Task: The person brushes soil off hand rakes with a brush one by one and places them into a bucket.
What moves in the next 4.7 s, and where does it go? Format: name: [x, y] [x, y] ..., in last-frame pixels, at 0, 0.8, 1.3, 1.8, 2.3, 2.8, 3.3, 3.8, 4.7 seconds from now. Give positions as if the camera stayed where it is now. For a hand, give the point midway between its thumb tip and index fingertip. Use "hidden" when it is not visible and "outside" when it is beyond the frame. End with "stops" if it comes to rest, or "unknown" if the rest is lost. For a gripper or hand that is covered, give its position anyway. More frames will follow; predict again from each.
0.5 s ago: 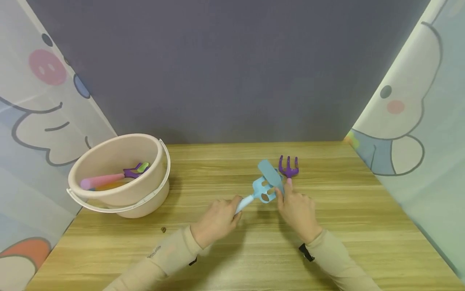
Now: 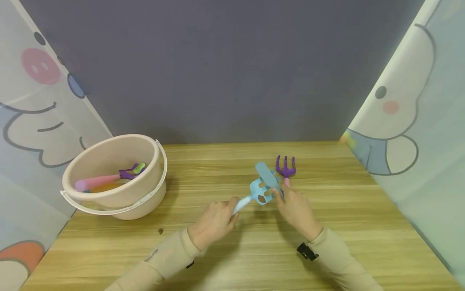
light blue hand rake: [251, 197] [250, 198] [249, 199] [249, 199] [249, 199] [245, 200] [242, 200] [239, 196] [221, 177]
blue scrub brush: [270, 179] [265, 181] [265, 182] [268, 179] [268, 180] [262, 184] [263, 180] [280, 169] [279, 170]
left hand: [237, 212] [236, 211] [234, 212] [233, 213] [233, 214] [231, 216] [228, 215] [229, 214] [210, 196]
right hand: [277, 197] [270, 199] [274, 199] [278, 197] [274, 197] [269, 200] [270, 195] [286, 188] [286, 190]

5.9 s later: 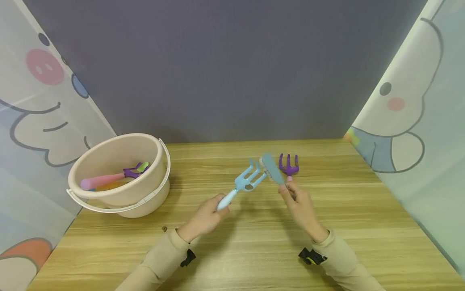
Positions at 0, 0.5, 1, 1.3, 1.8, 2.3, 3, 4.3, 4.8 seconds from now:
light blue hand rake: [238, 189] [238, 188] [239, 183] [237, 183] [235, 186] [232, 187] [229, 186] [236, 178] [240, 181]
blue scrub brush: [275, 172] [260, 186] [256, 185] [251, 187] [254, 192] [260, 188] [264, 184] [260, 178] [260, 175]
left hand: [229, 211] [228, 208] [228, 202] [226, 202] [224, 204] [221, 206] [219, 207] [224, 198] [227, 201]
right hand: [282, 194] [269, 202] [263, 203] [257, 204] [261, 207] [271, 206] [273, 200] [268, 195] [267, 191]

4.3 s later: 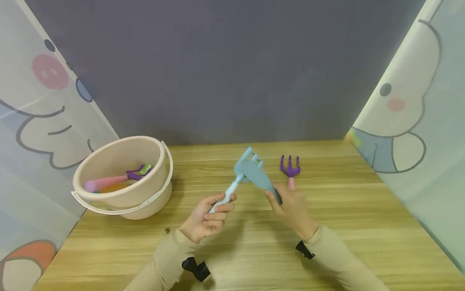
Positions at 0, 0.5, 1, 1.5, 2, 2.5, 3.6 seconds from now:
light blue hand rake: [238, 179] [242, 182] [243, 182] [242, 185] [246, 189] [241, 184] [227, 190]
blue scrub brush: [262, 179] [262, 176] [264, 175] [260, 184] [267, 175] [272, 170] [277, 171]
left hand: [226, 199] [229, 202] [229, 203] [230, 203] [233, 208] [228, 205] [218, 212]
right hand: [270, 195] [269, 191] [272, 191] [268, 197] [275, 189] [277, 187] [283, 188]

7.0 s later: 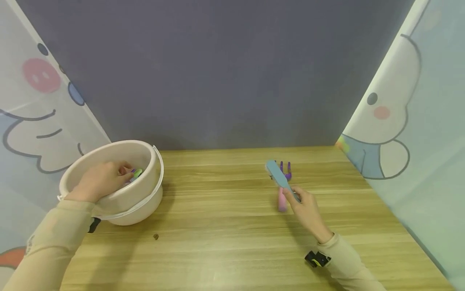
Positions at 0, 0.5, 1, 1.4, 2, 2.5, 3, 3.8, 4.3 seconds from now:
blue scrub brush: [280, 179] [283, 176] [302, 169] [308, 165] [309, 165] [309, 165] [308, 165] [306, 167] [297, 167]
purple hand rake with pink handle: [284, 184] [284, 184] [284, 184] [284, 184] [282, 182] [278, 180] [276, 180] [258, 176] [248, 177]
left hand: [126, 175] [151, 181] [237, 198] [279, 199] [287, 200] [277, 191] [273, 189] [257, 185] [247, 190]
right hand: [286, 194] [290, 192] [307, 186] [313, 183] [315, 182] [314, 183] [315, 184] [312, 186] [303, 186]

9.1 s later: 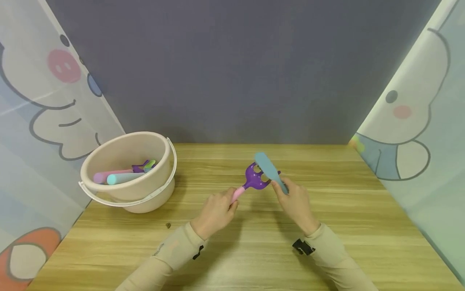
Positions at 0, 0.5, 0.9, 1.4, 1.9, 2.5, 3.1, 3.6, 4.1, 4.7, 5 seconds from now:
blue scrub brush: [270, 171] [275, 172] [273, 177] [268, 183] [264, 186] [262, 180] [271, 172] [276, 171] [278, 169] stops
purple hand rake with pink handle: [245, 186] [241, 186] [237, 185] [237, 187] [236, 187] [234, 183] [231, 182] [236, 182] [232, 181] [222, 189] [223, 182]
left hand: [236, 202] [233, 202] [231, 201] [231, 202] [231, 202] [231, 198] [230, 201] [232, 200] [223, 195] [208, 209] [212, 201]
right hand: [276, 186] [281, 189] [282, 192] [275, 198] [271, 201] [271, 199] [280, 192] [283, 191] stops

